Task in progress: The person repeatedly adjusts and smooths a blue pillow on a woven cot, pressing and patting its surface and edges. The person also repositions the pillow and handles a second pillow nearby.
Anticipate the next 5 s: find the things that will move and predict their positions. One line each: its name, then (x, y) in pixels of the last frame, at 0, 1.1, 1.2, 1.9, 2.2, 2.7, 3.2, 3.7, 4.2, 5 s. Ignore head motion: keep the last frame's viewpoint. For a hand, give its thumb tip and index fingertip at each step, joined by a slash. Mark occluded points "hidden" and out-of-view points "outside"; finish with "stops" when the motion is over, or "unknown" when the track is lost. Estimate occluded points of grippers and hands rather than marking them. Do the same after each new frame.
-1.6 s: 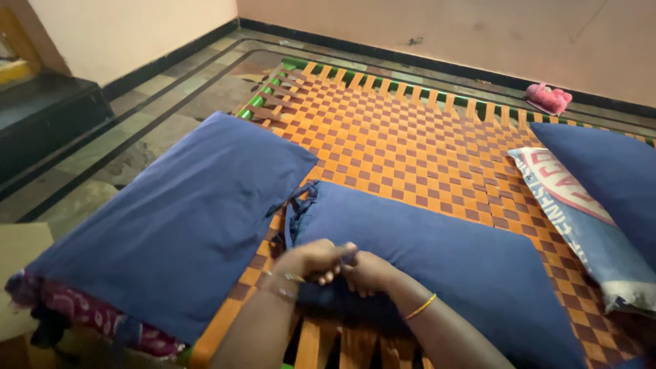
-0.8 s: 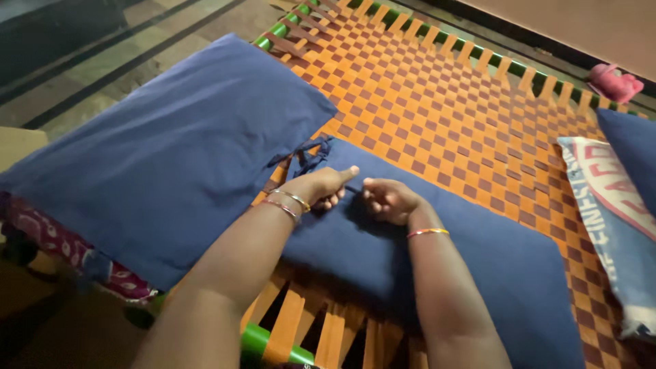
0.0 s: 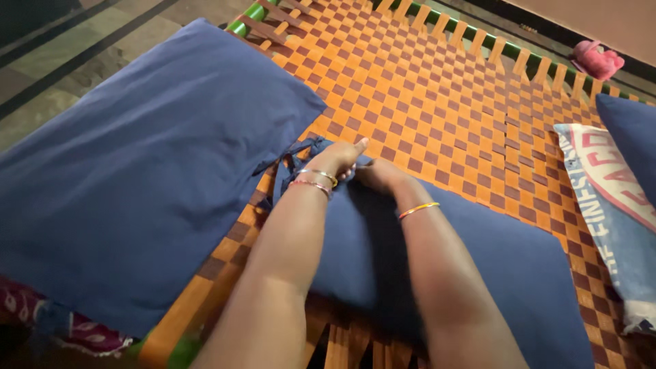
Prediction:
blue pillow with frayed ties: (430, 261) (413, 259) (417, 258) (410, 257) (407, 257) (378, 246) (372, 245) (393, 245) (399, 255) (419, 257)
left hand: (372, 140)/(356, 168) (378, 166)/(374, 172) (377, 163)/(371, 174) (439, 199)/(429, 204) (439, 198)/(428, 204) (504, 247)/(493, 249) (547, 277)/(529, 284) (542, 281)/(522, 287) (509, 271)/(492, 269) (462, 265)/(431, 268)
right hand: (354, 171)/(359, 179) (412, 152)/(413, 167) (447, 154)/(447, 166) (478, 172)/(476, 181) (548, 191)/(543, 206) (500, 203)/(503, 221) (538, 220)/(542, 228) (576, 237)/(572, 251) (570, 276)/(565, 293) (528, 264)/(530, 283)

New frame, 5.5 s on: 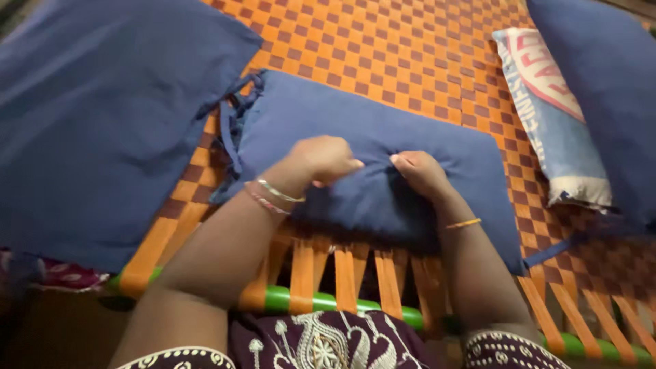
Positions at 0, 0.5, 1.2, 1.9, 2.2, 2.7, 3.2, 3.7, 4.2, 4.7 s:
blue pillow with frayed ties: (369, 169) (383, 166) (364, 173) (373, 163) (370, 162) (372, 165) (362, 157) (364, 159) (337, 159) (360, 152)
left hand: (357, 166)/(333, 180) (296, 126)/(285, 143) (253, 125)/(246, 139) (265, 96)/(261, 110) (279, 71)/(268, 74) (281, 67)/(277, 71) (342, 91)/(326, 80) (388, 134)/(382, 105) (415, 178)/(410, 150) (420, 173)/(418, 143)
right hand: (394, 162)/(402, 173) (301, 175)/(315, 180) (246, 178)/(258, 180) (288, 101)/(298, 110) (294, 99)/(300, 106) (305, 91)/(308, 75) (339, 127)/(345, 103) (436, 181)/(446, 155) (440, 131)/(453, 120) (477, 191)/(494, 171)

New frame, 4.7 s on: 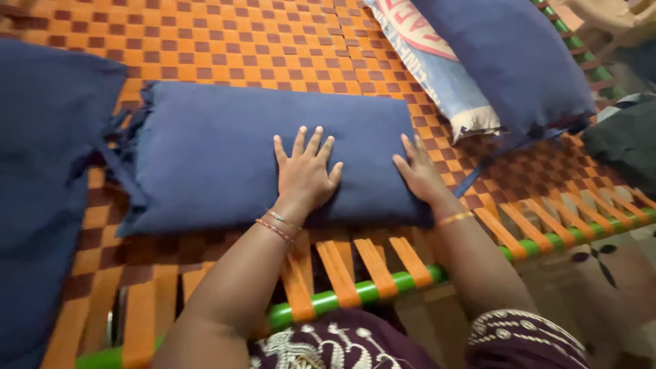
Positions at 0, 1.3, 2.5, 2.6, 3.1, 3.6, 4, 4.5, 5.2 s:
blue pillow with frayed ties: (277, 159) (183, 114) outside stops
plump blue pillow: (512, 62) (512, 62) (512, 62) (512, 62) (512, 62) (513, 54) (505, 45) outside (238, 121)
left hand: (339, 165)/(329, 136) (18, 200)/outside outside (29, 222)/outside (176, 175)/(129, 141) (296, 170)/(276, 144) (292, 168)/(273, 145) (293, 175)/(273, 150) (303, 188)/(289, 175)
right hand: (397, 162)/(406, 138) (321, 40)/(302, 11) (65, 257)/(57, 215) (124, 245)/(111, 213) (331, 147)/(343, 121) (504, 84)/(475, 92) (519, 74)/(497, 77) outside (383, 175)/(371, 167)

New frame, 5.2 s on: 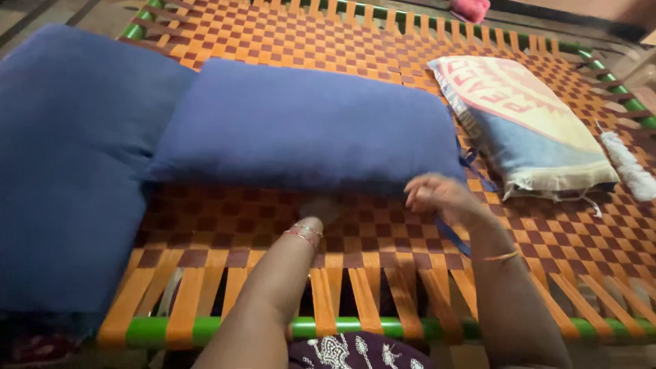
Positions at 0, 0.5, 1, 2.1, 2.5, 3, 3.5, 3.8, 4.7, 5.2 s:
plump blue pillow: (313, 128) (319, 154) (343, 159) (345, 155) (349, 149) (350, 153) (341, 146) (332, 145) stops
left hand: (345, 206)/(334, 195) (338, 216)/(325, 207) (369, 206)/(395, 178) (410, 201)/(420, 174) (400, 192)/(408, 174) (415, 195)/(422, 172) (408, 196)/(415, 176) (408, 194)/(414, 177) (412, 192)/(416, 174) (411, 198)/(418, 180)
right hand: (417, 195)/(408, 189) (393, 231)/(399, 174) (442, 199)/(450, 164) (453, 203)/(436, 175) (428, 191)/(417, 170) (462, 208)/(441, 178) (434, 195)/(418, 174) (463, 205)/(449, 174) (446, 192)/(425, 177) (471, 206)/(452, 177)

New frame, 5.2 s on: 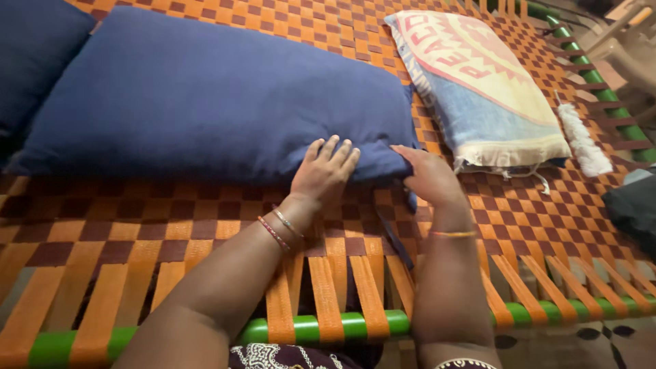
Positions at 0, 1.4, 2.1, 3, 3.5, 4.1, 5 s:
plump blue pillow: (220, 103) (232, 107) (224, 108) (231, 113) (248, 111) (240, 122) (241, 113)
left hand: (345, 169)/(353, 149) (381, 140)/(365, 179) (388, 133)/(375, 173) (327, 127)/(305, 168) (293, 136)/(280, 158) (214, 111)/(198, 148) (46, 90)/(107, 130)
right hand: (410, 179)/(393, 146) (393, 149)/(389, 173) (399, 138)/(391, 162) (325, 151)/(326, 176) (301, 127)/(313, 140) (267, 142)/(285, 151) (167, 128)/(193, 133)

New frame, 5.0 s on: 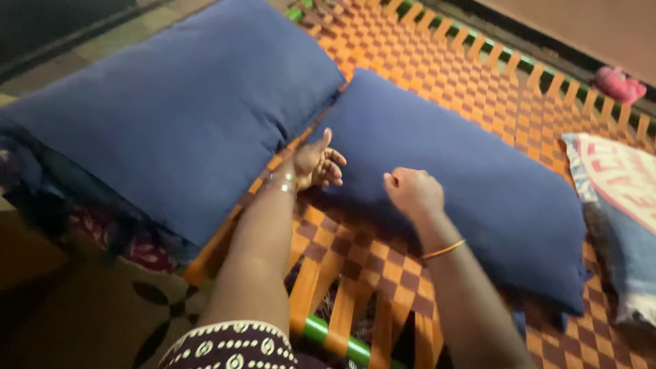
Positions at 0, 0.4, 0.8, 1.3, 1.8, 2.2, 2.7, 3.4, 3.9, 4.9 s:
plump blue pillow: (446, 184) (440, 184) (441, 174) (454, 163) (472, 160) (490, 182) (495, 181) (497, 182) (495, 180) (478, 165)
left hand: (328, 129)/(341, 163) (319, 128)/(318, 133) (333, 141)/(302, 118) (413, 234)/(419, 218) (421, 183)/(434, 171) (497, 268)/(498, 256) (437, 225)/(444, 211) (412, 236)/(435, 207) (460, 236)/(473, 224) (553, 251)/(520, 272)
right hand: (387, 176)/(397, 185) (320, 197)/(331, 154) (345, 179)/(336, 149) (471, 229)/(441, 208) (454, 237)/(448, 214) (508, 268)/(515, 235) (479, 251)/(476, 222) (460, 241)/(451, 220) (500, 265)/(495, 231) (530, 249)/(522, 254)

